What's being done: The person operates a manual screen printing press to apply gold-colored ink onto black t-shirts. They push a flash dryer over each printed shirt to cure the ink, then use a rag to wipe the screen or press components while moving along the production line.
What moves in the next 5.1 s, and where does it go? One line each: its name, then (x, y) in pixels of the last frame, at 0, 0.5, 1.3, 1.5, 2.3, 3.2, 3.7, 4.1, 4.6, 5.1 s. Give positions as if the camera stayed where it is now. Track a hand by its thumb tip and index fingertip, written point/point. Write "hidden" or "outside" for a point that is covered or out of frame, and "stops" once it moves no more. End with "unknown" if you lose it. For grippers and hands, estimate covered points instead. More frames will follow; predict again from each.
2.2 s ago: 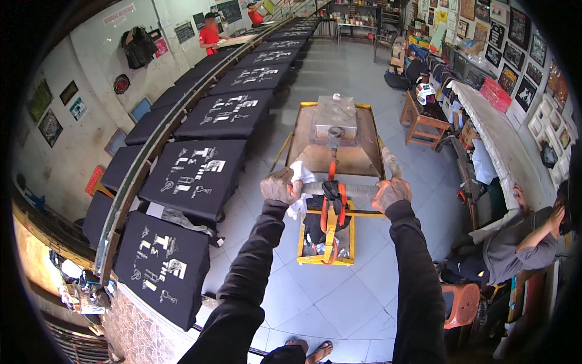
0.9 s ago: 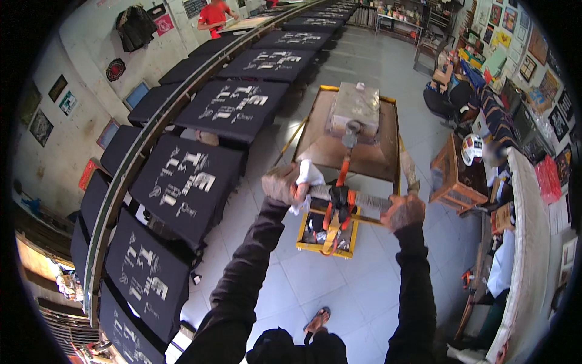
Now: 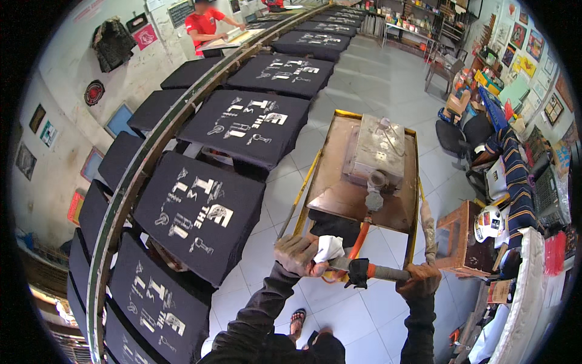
yellow-framed flash dryer cart: (375, 189) (379, 126) (381, 74) (380, 66) (380, 45) (381, 30) (382, 24) (384, 23) (386, 20) (387, 19)
white rag: (328, 248) (347, 166) (362, 90) (362, 79) (371, 51) (374, 33) (375, 27) (377, 26) (380, 22) (382, 20)
left hand: (330, 259)/(316, 243) (351, 174)/(337, 163) (364, 92)/(355, 89) (366, 82)/(355, 79) (374, 53)/(365, 52) (376, 34)/(369, 34) (377, 27)/(372, 27) (378, 26)/(375, 25) (380, 22)/(378, 21) (384, 21)/(380, 20)
right hand: (403, 271)/(412, 278) (410, 197)/(421, 199) (410, 117)/(414, 116) (407, 105)/(411, 103) (404, 70)/(407, 69) (400, 49)/(401, 48) (398, 39)/(398, 39) (399, 37)/(399, 36) (399, 34)/(399, 32) (400, 31)/(400, 30)

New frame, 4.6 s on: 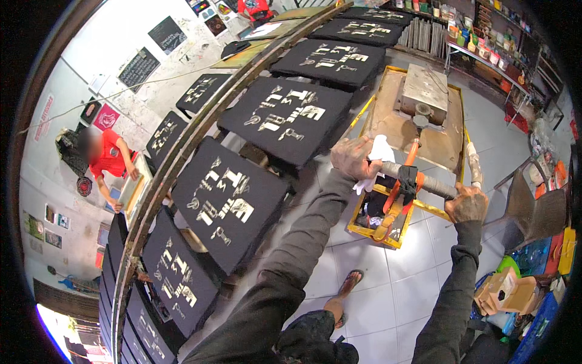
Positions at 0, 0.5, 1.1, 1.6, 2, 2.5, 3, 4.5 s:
yellow-framed flash dryer cart: (420, 123) (437, 80) (446, 47) (446, 35) (447, 27) (445, 22) (439, 19) (415, 14)
white rag: (378, 155) (414, 99) (430, 57) (437, 44) (440, 34) (442, 31) (446, 31) (413, 16)
left hand: (380, 158)/(369, 150) (417, 104)/(403, 98) (433, 58)/(423, 57) (435, 43)/(431, 40) (444, 34)/(434, 33) (444, 30)/(437, 30) (450, 31)/(442, 32) (413, 13)/(408, 13)
right hand: (454, 202)/(458, 193) (470, 143)/(472, 136) (474, 91)/(474, 87) (473, 68)/(472, 65) (471, 57)/(472, 55) (469, 47)/(469, 45) (464, 39)/(464, 37) (422, 18)/(420, 14)

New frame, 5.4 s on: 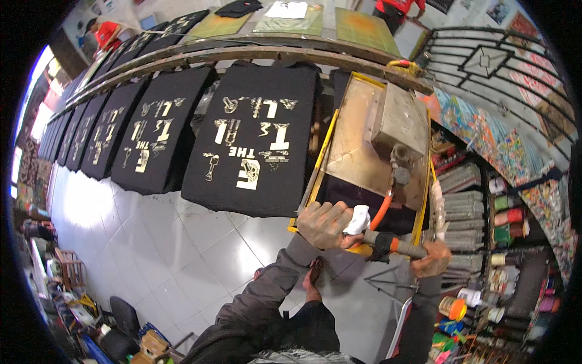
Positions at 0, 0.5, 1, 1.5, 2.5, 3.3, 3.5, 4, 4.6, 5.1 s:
yellow-framed flash dryer cart: (393, 164) (387, 171) (355, 202) (303, 221) (213, 196) (167, 190) (154, 185) (128, 177) (116, 166) (115, 160)
white rag: (358, 219) (347, 235) (328, 282) (308, 313) (258, 279) (193, 260) (174, 247) (132, 231) (110, 212) (104, 201)
left hand: (365, 232)/(344, 216) (358, 248)/(334, 241) (337, 295)/(317, 286) (325, 322)/(302, 320) (276, 286)/(255, 292) (199, 262)/(187, 266) (181, 248)/(171, 257) (138, 235)/(129, 236) (111, 215)/(107, 213) (101, 204)/(100, 199)
right hand: (415, 255)/(425, 252) (411, 261)/(419, 258) (400, 281)/(412, 279) (381, 288)/(396, 268) (325, 217)/(334, 210) (266, 203)/(264, 195) (243, 196)/(242, 189) (195, 213)/(193, 206) (160, 218)/(158, 216) (142, 225)/(141, 221)

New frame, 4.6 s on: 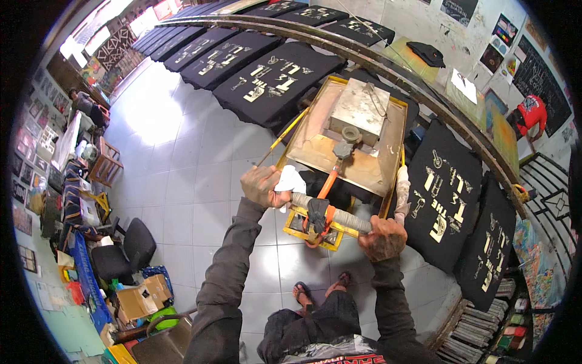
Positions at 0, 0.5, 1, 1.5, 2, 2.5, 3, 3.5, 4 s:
yellow-framed flash dryer cart: (347, 142) (333, 129) (336, 129) (346, 132) (347, 133) (348, 130) (343, 127) (348, 134) (343, 125)
white rag: (290, 182) (269, 156) (312, 122) (322, 125) (322, 122) (322, 116) (271, 153) (273, 157) (276, 141)
left hand: (294, 188)/(279, 179) (263, 157)/(261, 149) (304, 125)/(314, 116) (320, 118)/(330, 118) (327, 118)/(332, 116) (314, 109)/(321, 107) (258, 161)/(254, 150) (265, 164)/(258, 154) (271, 140)/(264, 133)
right hand: (365, 231)/(375, 232) (328, 225)/(337, 221) (328, 228)/(339, 227) (329, 236)/(341, 233) (332, 237)/(342, 234) (332, 235)/(342, 233) (331, 237)/(339, 233) (333, 241)/(342, 238) (334, 226)/(342, 225)

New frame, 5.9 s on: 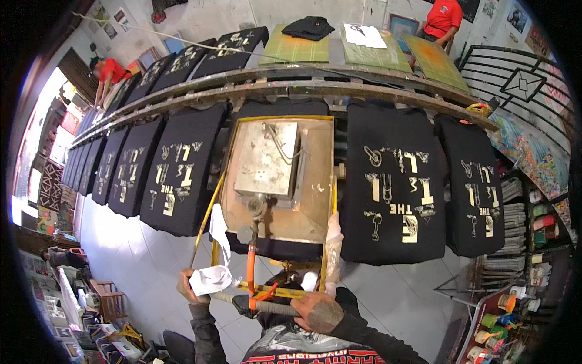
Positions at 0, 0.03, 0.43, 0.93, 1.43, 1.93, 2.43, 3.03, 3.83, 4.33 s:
yellow-framed flash dryer cart: (268, 198) (268, 199) (266, 200) (265, 201) (260, 206) (264, 240) (273, 205) (256, 170) (271, 193) (272, 189)
white rag: (212, 275) (211, 275) (212, 278) (214, 276) (215, 273) (201, 256) hidden hidden (190, 263) (231, 270)
left hand: (199, 278)/(194, 275) (199, 278)/(194, 275) (204, 283)/(200, 275) (202, 280)/(204, 274) (209, 278)/(204, 269) (186, 270)/(183, 250) (168, 246)/(165, 232) (163, 247)/(158, 239) (182, 265)/(181, 262) (225, 274)/(219, 270)
right hand: (295, 321)/(298, 308) (295, 321)/(297, 308) (296, 324)/(296, 313) (300, 318)/(301, 308) (304, 309)/(307, 300) (307, 291)/(306, 291) (280, 296)/(286, 292) (300, 292)/(303, 288) (295, 287)/(297, 282) (323, 296)/(327, 285)

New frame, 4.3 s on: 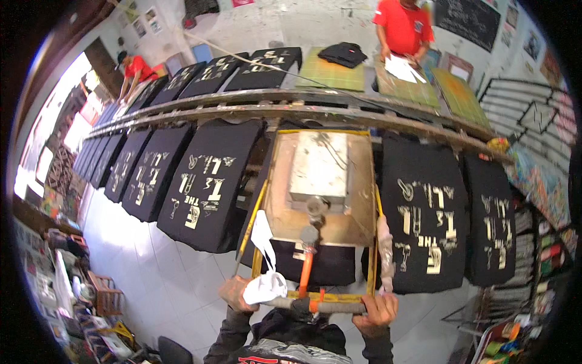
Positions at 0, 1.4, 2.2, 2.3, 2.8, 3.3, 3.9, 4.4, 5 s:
yellow-framed flash dryer cart: (316, 206) (295, 201) (284, 212) (283, 214) (265, 209) (269, 202) (254, 228) (252, 228) (251, 223)
white rag: (265, 284) (239, 276) (219, 281) (219, 284) (217, 291) (220, 288) (194, 308) (199, 304) (199, 299)
left hand: (259, 288)/(252, 283) (236, 279)/(233, 271) (212, 285)/(209, 279) (210, 288)/(206, 284) (211, 293)/(202, 294) (219, 287)/(213, 281) (189, 303)/(189, 297) (179, 297)/(172, 291) (181, 293)/(174, 290)
right hand: (358, 311)/(363, 301) (320, 311)/(333, 312) (302, 330)/(311, 329) (301, 331)/(310, 330) (304, 321)/(311, 317) (304, 308)/(312, 304) (340, 190)/(341, 168) unknown

